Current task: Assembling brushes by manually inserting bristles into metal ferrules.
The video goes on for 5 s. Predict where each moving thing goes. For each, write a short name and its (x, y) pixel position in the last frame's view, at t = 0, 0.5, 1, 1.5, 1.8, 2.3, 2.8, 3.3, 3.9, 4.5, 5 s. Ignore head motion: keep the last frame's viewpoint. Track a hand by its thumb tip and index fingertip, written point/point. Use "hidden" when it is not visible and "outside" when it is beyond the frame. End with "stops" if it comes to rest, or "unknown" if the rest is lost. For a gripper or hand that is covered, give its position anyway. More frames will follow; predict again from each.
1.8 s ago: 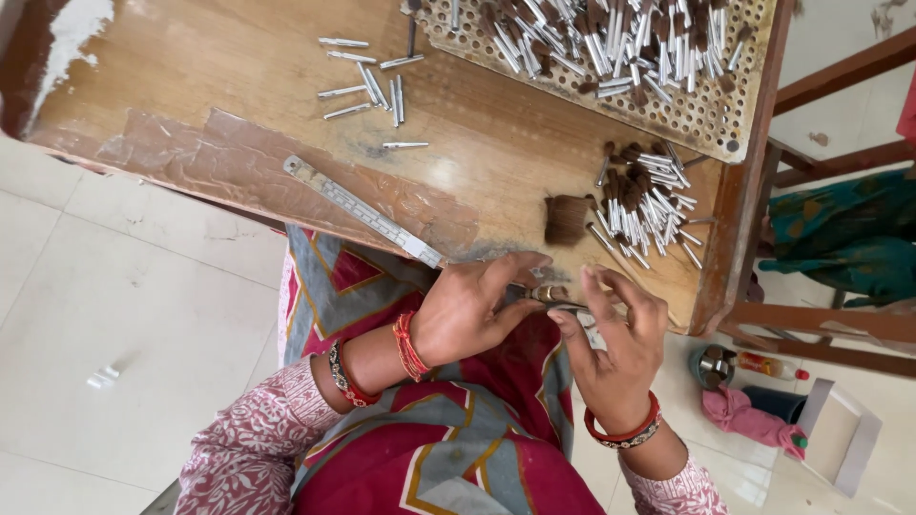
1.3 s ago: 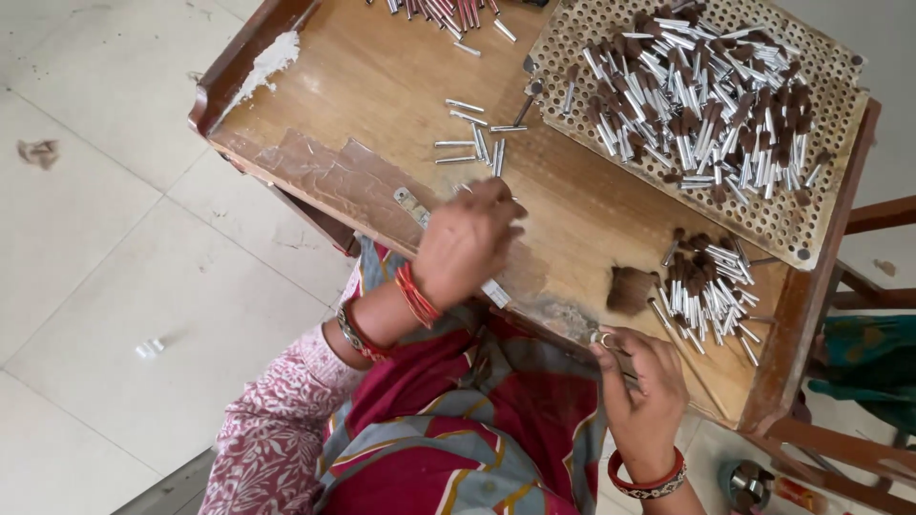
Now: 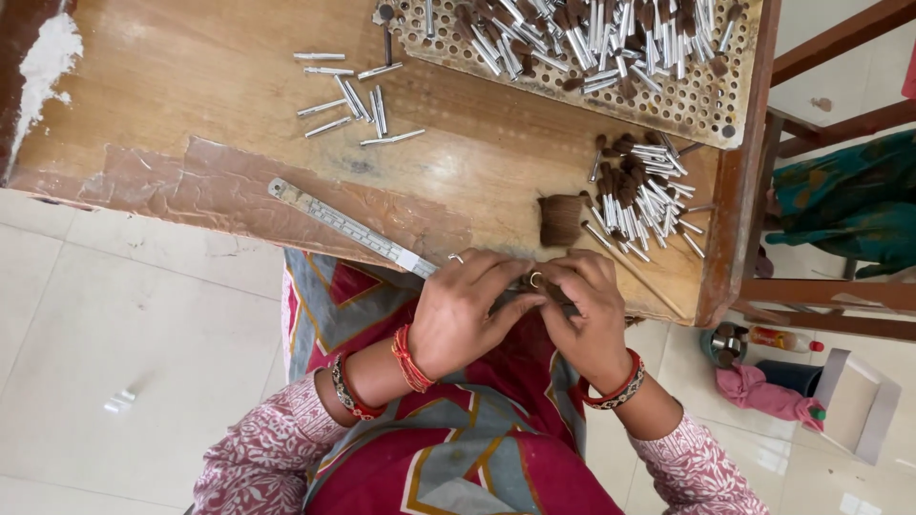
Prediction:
small tuft of brown bristles: (555, 295) (561, 299) (569, 289) (545, 284) (547, 301) (543, 329) (541, 321) (543, 343) hidden hidden (547, 335)
silver metal ferrule: (402, 136) (402, 136) (402, 136) (402, 136) (402, 136) (402, 136) (402, 136) (402, 136) (402, 136) (402, 138) (536, 327)
left hand: (538, 301)/(526, 268) (541, 300)/(527, 271) (525, 291)/(525, 270) (527, 295)/(522, 275) (531, 319)/(522, 285) (527, 330)/(541, 335) (515, 321)/(521, 325) (526, 339)/(521, 341) (447, 227)/(447, 215) (405, 192)/(427, 151) (515, 310)/(520, 305)
right hand: (545, 297)/(543, 269) (547, 298)/(543, 270) (539, 294)/(545, 261) (540, 285)/(539, 272) (570, 294)/(568, 280) (557, 333)/(556, 321) (576, 331)/(571, 317) (534, 355)/(538, 327) (557, 329)/(556, 319) (565, 330)/(554, 309) (557, 336)/(558, 326)

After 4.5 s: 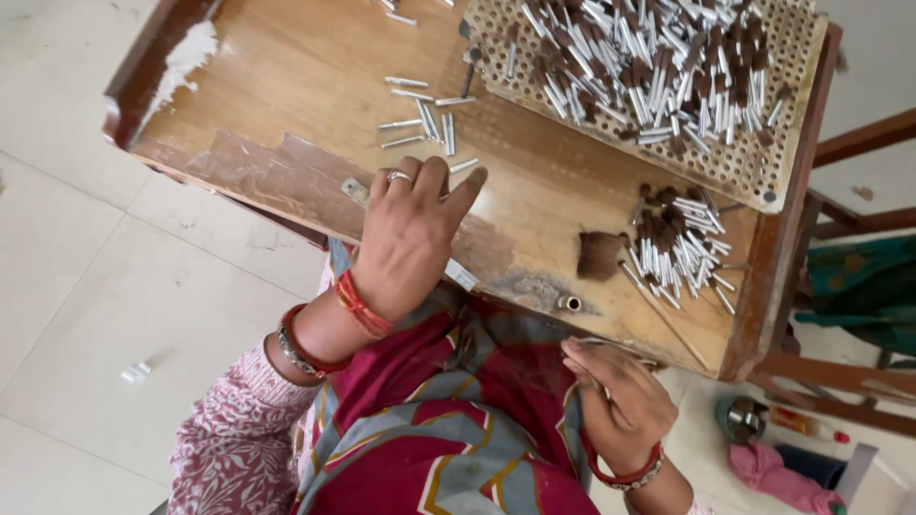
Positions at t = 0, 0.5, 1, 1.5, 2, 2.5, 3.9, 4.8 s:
silver metal ferrule: (461, 166) (561, 355) (561, 365) (554, 346) (558, 355) (556, 346) (559, 346) (526, 277)
thin wooden stick: (664, 315) (664, 315) (664, 315) (664, 315) (664, 315) (664, 315) (664, 315) (619, 345)
left hand: (456, 213)/(482, 179) (542, 336)/(546, 333) (543, 345)/(546, 343) (539, 333)/(539, 327) (542, 340)/(546, 336) (545, 344)/(547, 332) (542, 344)/(543, 336) (522, 282)/(526, 270)
right hand: (587, 363)/(579, 341) (580, 366)/(582, 357) (574, 369)/(578, 359) (566, 361)/(571, 338) (571, 369)/(573, 340) (578, 373)/(586, 342) (557, 379)/(577, 336) (623, 359)/(628, 338)

